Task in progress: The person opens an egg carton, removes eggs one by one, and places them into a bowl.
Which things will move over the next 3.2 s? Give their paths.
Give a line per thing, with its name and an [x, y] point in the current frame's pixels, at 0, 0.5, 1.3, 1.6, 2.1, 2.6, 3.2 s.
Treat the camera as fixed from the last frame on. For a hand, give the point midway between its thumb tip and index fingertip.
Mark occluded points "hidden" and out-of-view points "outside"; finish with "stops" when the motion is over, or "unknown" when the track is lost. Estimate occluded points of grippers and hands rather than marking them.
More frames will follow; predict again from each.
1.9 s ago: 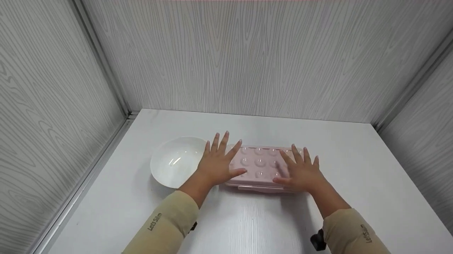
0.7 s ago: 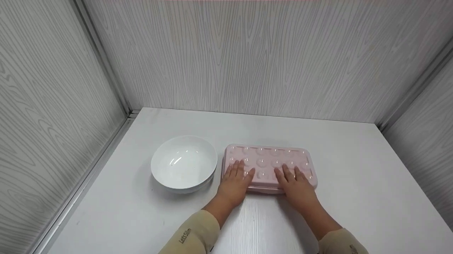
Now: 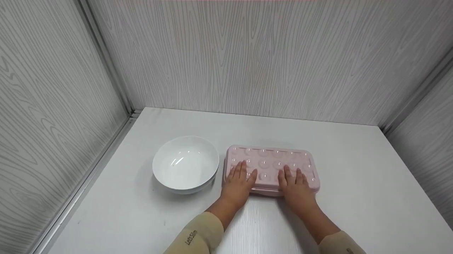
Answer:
pink egg carton lid: [272, 167] [272, 168] [272, 167] [273, 167] [272, 166] [274, 158] [276, 143]
left hand: [248, 173] [248, 173] [249, 172] [250, 174] [250, 175] [241, 160] [228, 139]
right hand: [281, 175] [281, 176] [280, 175] [281, 176] [279, 178] [292, 169] [314, 143]

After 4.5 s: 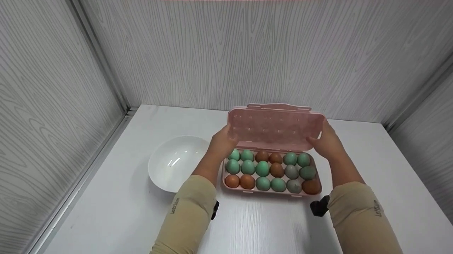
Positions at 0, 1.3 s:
left hand: [238, 120] [240, 141]
right hand: [308, 122] [299, 144]

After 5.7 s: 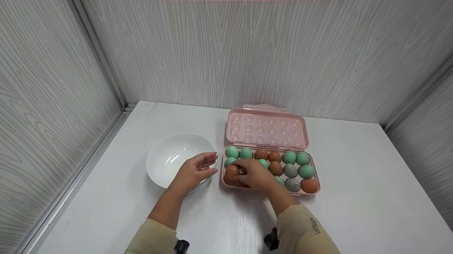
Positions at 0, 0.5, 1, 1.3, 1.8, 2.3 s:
brown egg: [232, 173] [230, 163] [225, 160] [223, 157] [209, 152] [193, 153]
left hand: [216, 158] [221, 159] [225, 157] [224, 155] [211, 150] [194, 151]
right hand: [229, 168] [227, 158] [223, 156] [221, 155] [229, 152] [235, 152]

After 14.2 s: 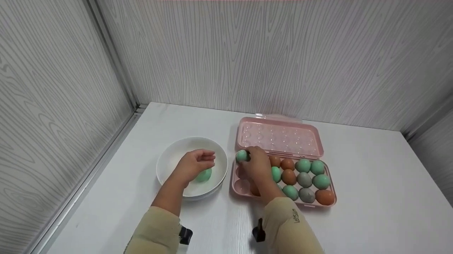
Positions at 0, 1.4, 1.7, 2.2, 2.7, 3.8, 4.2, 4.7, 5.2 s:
green egg: [242, 156] [236, 152] [235, 153] [231, 154] [220, 160] [215, 176] [214, 177] [207, 177] [207, 177]
left hand: [212, 155] [234, 150] [236, 150] [232, 151] [221, 157] [215, 173] [210, 170] [204, 164] [205, 153]
right hand: [240, 153] [234, 148] [233, 149] [232, 149] [244, 145] [247, 149] [249, 150] [255, 150] [262, 151]

